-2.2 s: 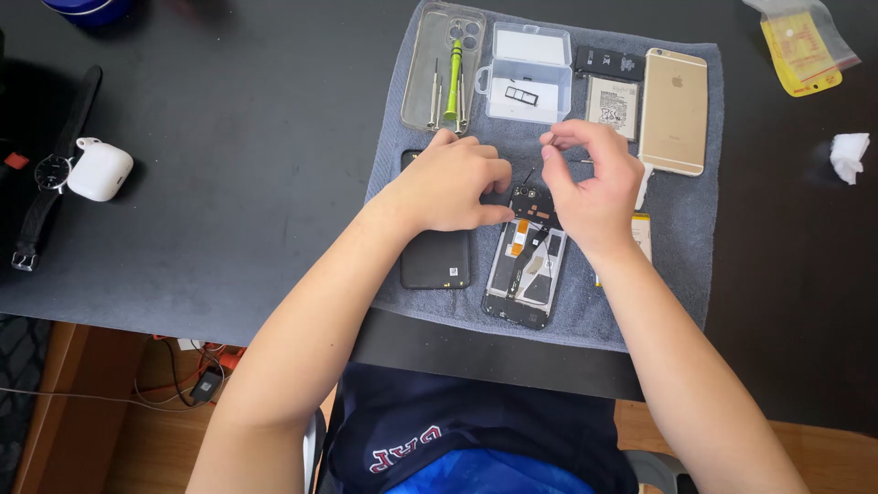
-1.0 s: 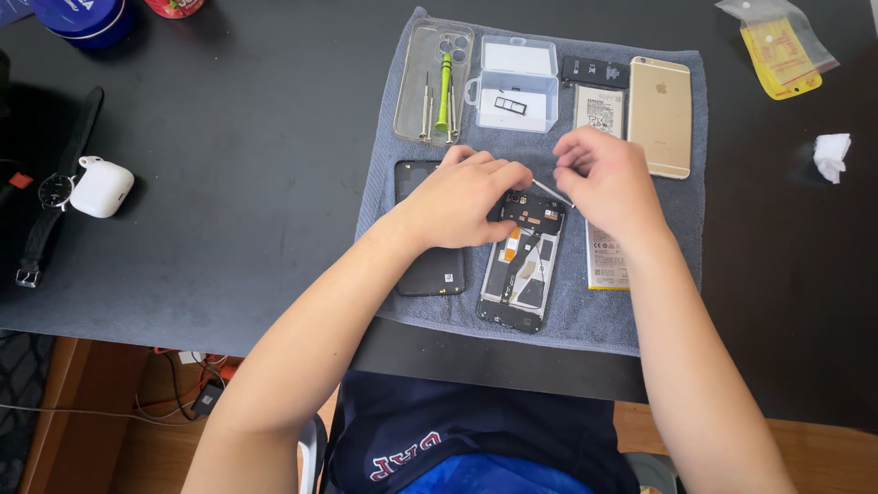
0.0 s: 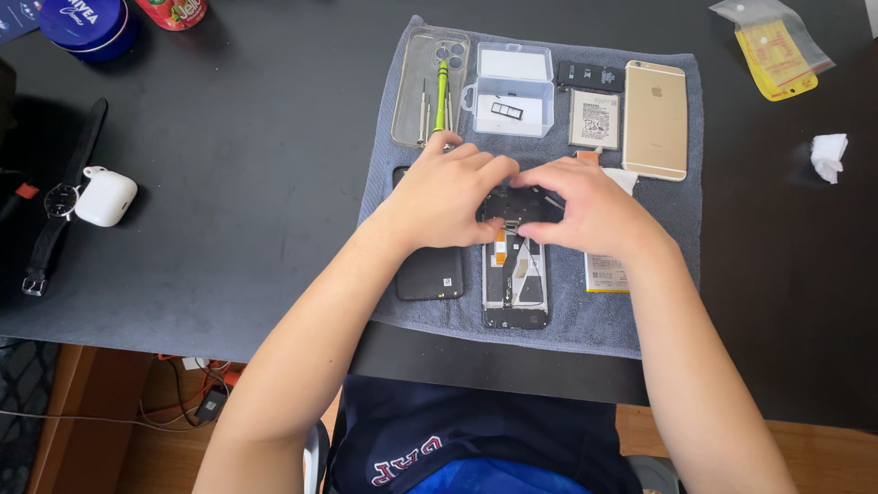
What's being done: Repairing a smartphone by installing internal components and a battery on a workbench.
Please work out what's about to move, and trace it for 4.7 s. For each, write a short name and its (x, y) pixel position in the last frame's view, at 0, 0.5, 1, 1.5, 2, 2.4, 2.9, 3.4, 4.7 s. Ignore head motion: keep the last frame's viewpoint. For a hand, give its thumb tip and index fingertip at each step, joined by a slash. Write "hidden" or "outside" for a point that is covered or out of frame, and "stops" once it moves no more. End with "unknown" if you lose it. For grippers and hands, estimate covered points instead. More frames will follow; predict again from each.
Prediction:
left hand: (495, 223)/(502, 183) (485, 167)/(498, 160) (486, 175)/(498, 171) (489, 180)/(496, 176) (489, 175)/(498, 169) (489, 174)/(497, 170) (482, 171)/(495, 174) (472, 158)/(483, 153) (488, 91)/(507, 87)
right hand: (523, 235)/(515, 189) (529, 218)/(523, 178) (530, 220)/(522, 182) (526, 220)/(516, 183) stops

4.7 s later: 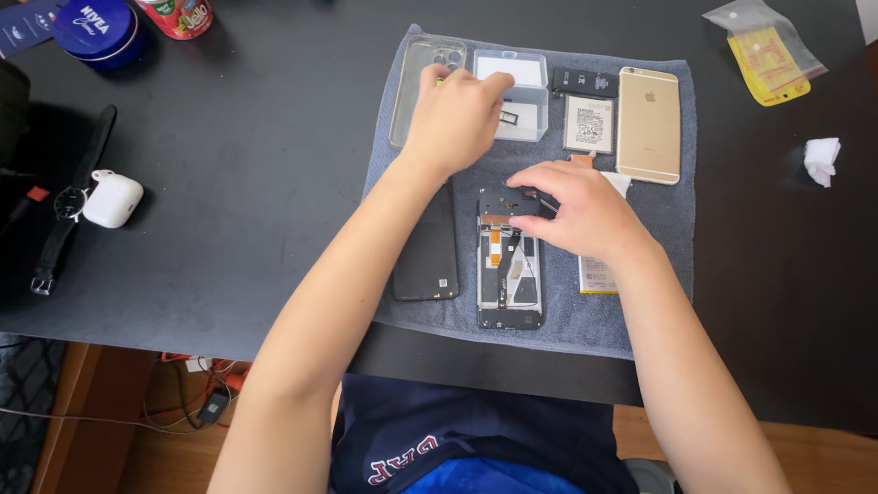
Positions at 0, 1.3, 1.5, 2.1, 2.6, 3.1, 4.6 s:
black plastic motherboard cover: (510, 200) (513, 181) stops
left hand: (483, 97)/(501, 93) (473, 186)/(486, 159) (474, 187)/(487, 160) (475, 190)/(489, 168) (478, 191)/(490, 175) (484, 195)/(491, 185) (486, 194)/(490, 187)
right hand: (517, 223)/(511, 188) (516, 204)/(514, 172) stops

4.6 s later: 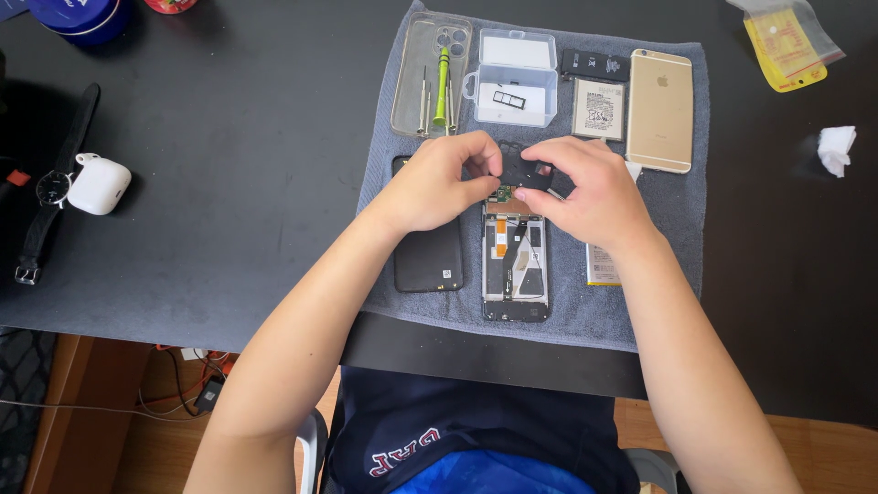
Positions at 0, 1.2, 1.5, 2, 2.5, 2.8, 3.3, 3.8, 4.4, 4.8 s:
left hand: (493, 183)/(497, 176) (488, 171)/(489, 161) (473, 149)/(474, 142) (462, 120)/(466, 119) (485, 81)/(499, 87) (487, 83)/(503, 78) (485, 117)/(490, 107) (507, 156)/(516, 123) (508, 177)/(517, 132) (506, 174)/(518, 131)

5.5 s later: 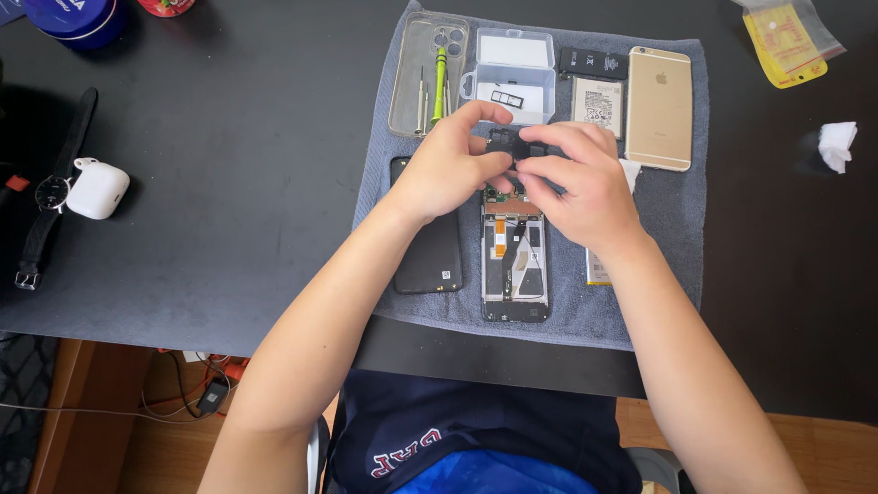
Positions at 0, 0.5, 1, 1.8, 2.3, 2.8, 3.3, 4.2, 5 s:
black plastic motherboard cover: (516, 145) (506, 144) (500, 146) (491, 151) (488, 151) (484, 148) (484, 148) (483, 144) (499, 82)
left hand: (502, 164)/(512, 126) (484, 153)/(502, 123) (479, 154)/(495, 123) (478, 155)/(488, 128) (465, 152)/(473, 130) (464, 150)/(473, 128) (464, 150)/(474, 126) (475, 144)/(476, 123) (474, 74)/(491, 55)
right hand: (529, 164)/(525, 173) (534, 158)/(532, 163) (536, 155)/(536, 160) (556, 139)/(553, 142) (551, 100)/(541, 101) (530, 90)/(524, 92) (537, 92)/(528, 94) (539, 182)/(533, 172) (547, 179)/(535, 168)

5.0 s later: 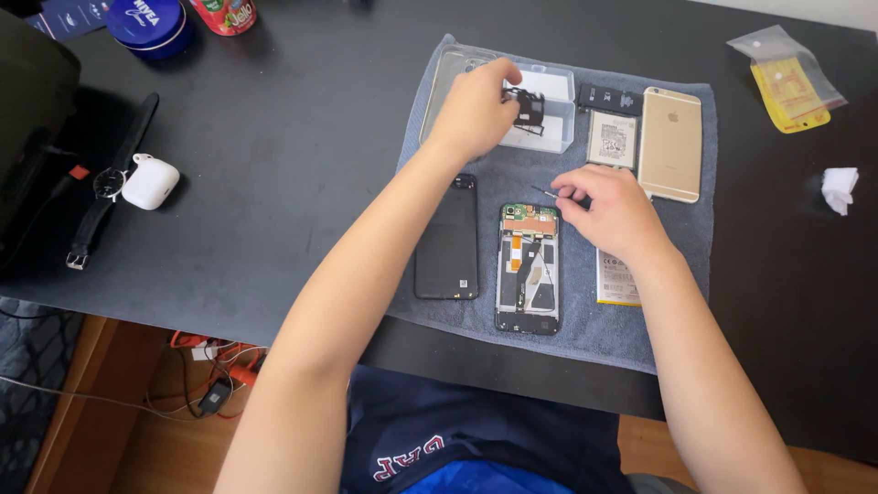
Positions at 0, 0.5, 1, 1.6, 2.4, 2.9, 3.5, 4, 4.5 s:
black plastic motherboard cover: (524, 110) (539, 128) stops
black phone back cover: (446, 237) (446, 237) (446, 237) (444, 260) (432, 263) (432, 234) stops
left hand: (501, 102)/(517, 86) (518, 101)/(528, 94) (502, 198)/(500, 182) (480, 221)/(478, 201) (497, 213)/(495, 196) (510, 241)/(516, 209) (502, 226)/(502, 225) (500, 225)/(502, 231) (503, 232)/(503, 232)
right hand: (562, 201)/(552, 190) (563, 202)/(552, 190) (560, 202)/(554, 197) (566, 205)/(559, 196) (564, 205)/(556, 197) (567, 202)/(566, 199) (551, 221)/(553, 222) stops

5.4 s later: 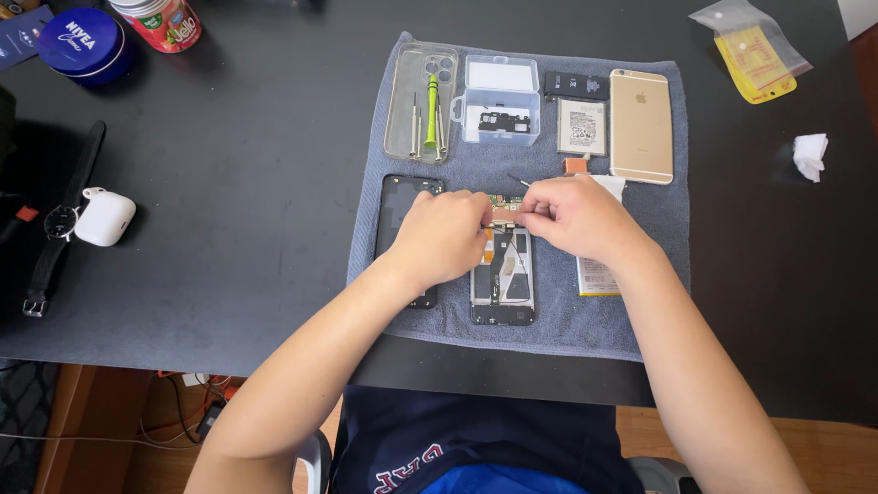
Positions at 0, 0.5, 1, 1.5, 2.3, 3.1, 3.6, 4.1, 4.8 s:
left hand: (477, 232)/(482, 226) (477, 228)/(480, 230) (478, 227)/(480, 229) (484, 220)/(479, 219) (469, 188)/(465, 189) (527, 348)/(508, 365) (510, 235)/(518, 227) (500, 228)/(503, 223) (496, 225)/(509, 229)

